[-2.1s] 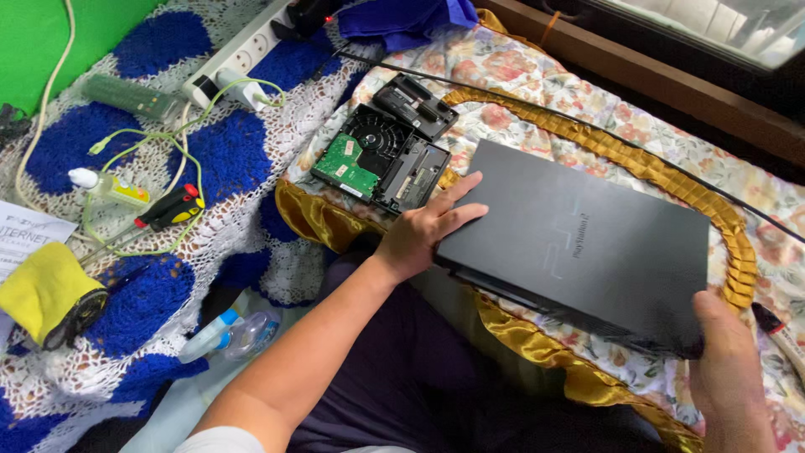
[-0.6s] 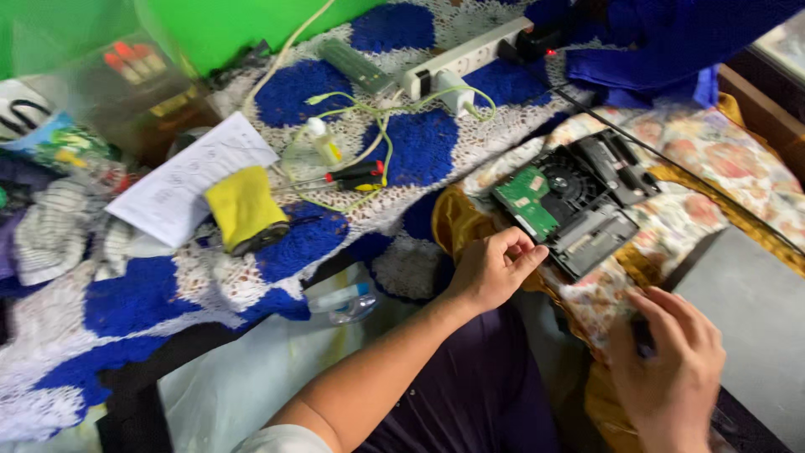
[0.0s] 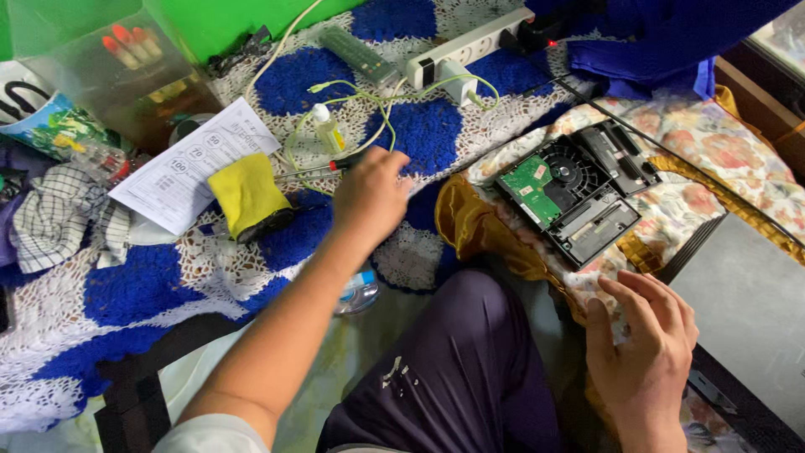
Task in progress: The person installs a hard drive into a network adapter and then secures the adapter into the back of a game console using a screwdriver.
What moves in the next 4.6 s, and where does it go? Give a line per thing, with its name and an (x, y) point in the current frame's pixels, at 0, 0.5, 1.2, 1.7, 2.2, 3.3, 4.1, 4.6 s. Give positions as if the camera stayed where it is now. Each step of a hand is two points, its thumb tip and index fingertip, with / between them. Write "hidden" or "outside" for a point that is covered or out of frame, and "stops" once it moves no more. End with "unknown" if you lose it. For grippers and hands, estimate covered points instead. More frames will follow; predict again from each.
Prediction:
red and black screwdriver: hidden hidden hidden hidden hidden (21, 67) outside outside
left hand: (410, 182)/(404, 164) (474, 237)/(467, 218) (91, 181)/(65, 168) (29, 83)/(18, 76) (56, 105)/(65, 94) outside (549, 225)/(553, 223) (559, 225)/(553, 224)
right hand: (595, 301)/(607, 286) (595, 305)/(605, 276) (381, 261)/(372, 242) (318, 264)/(299, 245) (280, 275)/(258, 250) (328, 238)/(322, 189) outside outside

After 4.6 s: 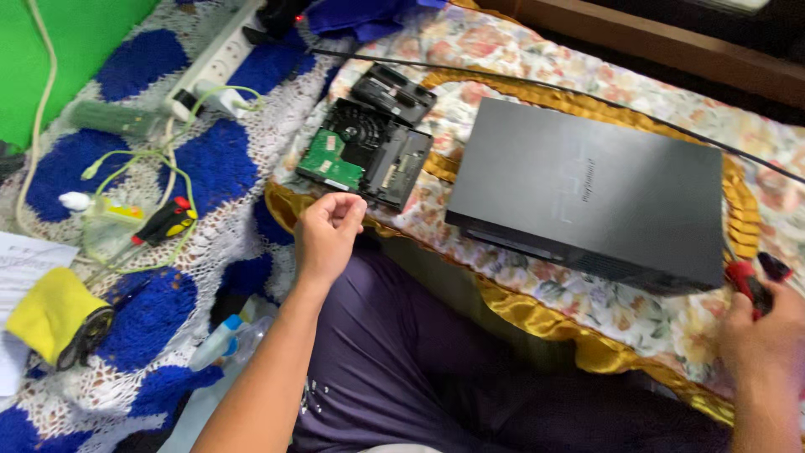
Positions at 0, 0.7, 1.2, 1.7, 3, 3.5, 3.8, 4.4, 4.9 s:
red and black screwdriver: (745, 279) (756, 302) stops
hard drive with green circuit board: (345, 146) (345, 154) (332, 177) (370, 339) outside (489, 438) (510, 431) (506, 406) (517, 408)
wooden-handled paintbrush: (780, 271) (780, 271) (780, 271) (780, 271) (780, 271) (780, 271) (780, 271) (780, 271) outside
left hand: (363, 203)/(361, 203) (349, 182)/(299, 166) (337, 191)/(318, 187) (332, 340)/(366, 309) outside/(562, 407) outside/(500, 361) outside/(507, 357) outside/(494, 346) outside/(507, 343)
right hand: (742, 306)/(761, 300) (498, 280)/(503, 252) (433, 309)/(434, 284) (475, 350)/(454, 282) (553, 387)/(479, 411) outside/(518, 362) outside/(514, 355) (707, 378)/(723, 347) (773, 300)/(789, 287)

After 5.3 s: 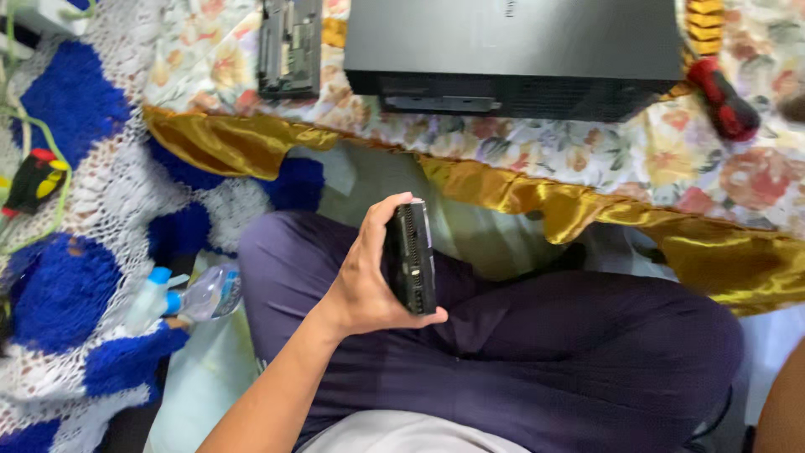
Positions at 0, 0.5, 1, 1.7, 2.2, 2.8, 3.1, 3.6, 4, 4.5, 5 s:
hard drive with green circuit board: (413, 258) (409, 264) (412, 257) (411, 259) (393, 260) (386, 257) (397, 263) (423, 254) (423, 291) (431, 282) (430, 283)
wooden-handled paintbrush: (794, 106) (508, 192) (486, 244) (568, 166) (790, 157) hidden hidden hidden (738, 187) stops
left hand: (442, 318)/(406, 198) (432, 313)/(403, 202) (435, 319)/(411, 206) (438, 317)/(406, 203) (432, 320)/(383, 199) (419, 323)/(373, 200) (429, 323)/(382, 205) (451, 313)/(390, 204) (378, 237)/(414, 214) (399, 241)/(415, 208) (395, 245)/(409, 210)
right hand: (654, 120)/(666, 91) (472, 216)/(490, 191) (468, 243)/(489, 221) (540, 167)/(561, 164) (645, 193)/(662, 183) (630, 244)/(653, 211) (448, 319)/(445, 260) (438, 293)/(440, 241) (486, 250)/(466, 230) (475, 250)/(469, 220) (471, 252)/(461, 231)

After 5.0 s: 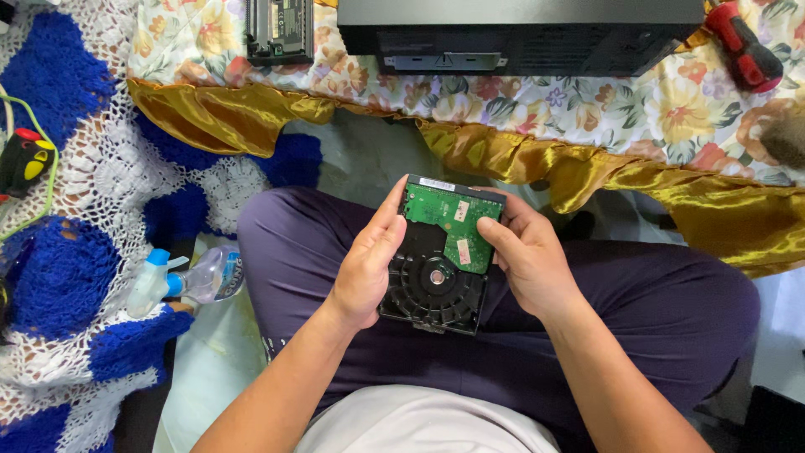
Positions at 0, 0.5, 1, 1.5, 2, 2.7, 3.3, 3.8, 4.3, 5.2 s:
hard drive with green circuit board: (440, 255) (391, 242) (397, 240) (401, 227) (422, 255) (412, 243) (409, 244) (376, 301) (416, 268) (441, 253)
black network adapter: (279, 28) (279, 28) (279, 28) (279, 28) (279, 28) (279, 28) (279, 28) (279, 28) (279, 28) (280, 6)
left hand: (403, 217)/(416, 179) (355, 222)/(382, 173) (249, 200)/(389, 162) (361, 230)/(357, 211) (401, 279)/(395, 236) (402, 267)/(398, 220) (397, 270)/(394, 223) (369, 294)/(397, 257) (344, 305)/(383, 194) outside
right hand: (483, 222)/(471, 200) (402, 300)/(417, 248) (450, 263)/(440, 243) (459, 200)/(450, 188) (463, 209)/(449, 199) (447, 241)/(435, 208) (443, 246)/(443, 196) (430, 340)/(374, 241) (412, 339)/(406, 219) (426, 316)/(431, 204)

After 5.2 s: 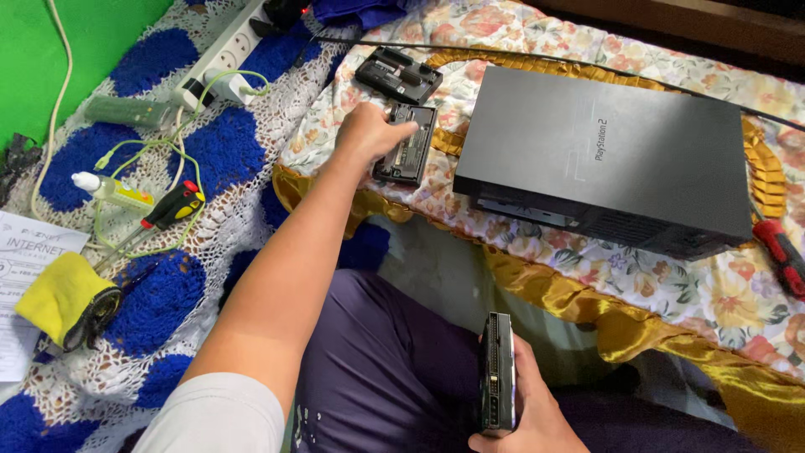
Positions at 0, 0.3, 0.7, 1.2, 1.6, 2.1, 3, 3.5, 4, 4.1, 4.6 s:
hard drive with green circuit board: (497, 375) (497, 375) (494, 371) (485, 374) (484, 376) (491, 372) (499, 361) (500, 365) (490, 389) (489, 396) (487, 400)
black network adapter: (405, 143) (403, 145) (379, 172) (380, 195) (378, 198) (370, 144) (375, 163) stops
black network adapter with labels: (399, 76) (399, 76) (399, 76) (399, 76) (399, 76) (399, 76) (400, 81) (365, 82) (395, 336) (401, 350) (406, 347)
left hand: (407, 128)/(384, 131) (408, 135)/(387, 124) (382, 161)/(375, 145) (362, 193)/(358, 182) (362, 200)/(358, 188) (356, 123)/(347, 120) (409, 92)/(345, 59) (351, 62)/(354, 57) (372, 280)/(427, 293) (381, 293)/(433, 311) (393, 291)/(443, 316)
right hand: (474, 436)/(493, 325) (472, 433)/(498, 323) (472, 439)/(490, 323) (464, 447)/(480, 325) (464, 449)/(479, 328) (477, 406)/(495, 326) (511, 357)/(500, 336) (494, 359)/(495, 327) outside/(503, 343) outside/(508, 350) outside/(506, 353)

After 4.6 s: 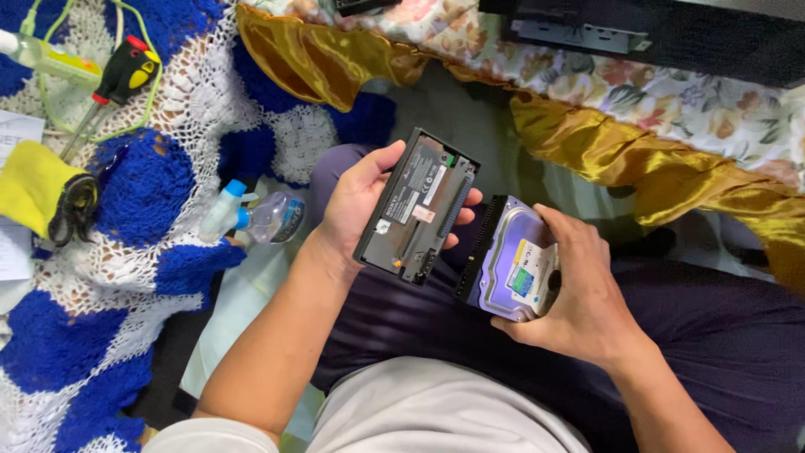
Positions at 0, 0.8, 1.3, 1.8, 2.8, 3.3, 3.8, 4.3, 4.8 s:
black network adapter with labels: (418, 206) (429, 211) (440, 223) (442, 227) (442, 225) (445, 227) (447, 237) (456, 242) (445, 247)
left hand: (396, 144)/(461, 169) (413, 156)/(462, 183) (439, 176)/(471, 195) (445, 181)/(472, 184) (426, 172)/(470, 187) (437, 179)/(476, 202) (453, 197)/(472, 170) (465, 216)/(459, 172) (449, 216)/(466, 176)
right hand: (503, 320)/(540, 207) (498, 310)/(533, 204) (498, 309)/(531, 203) (501, 307)/(533, 205) (497, 307)/(535, 206) (496, 306)/(534, 205) (500, 306)/(528, 203) (508, 305)/(531, 201) (500, 300)/(535, 208)

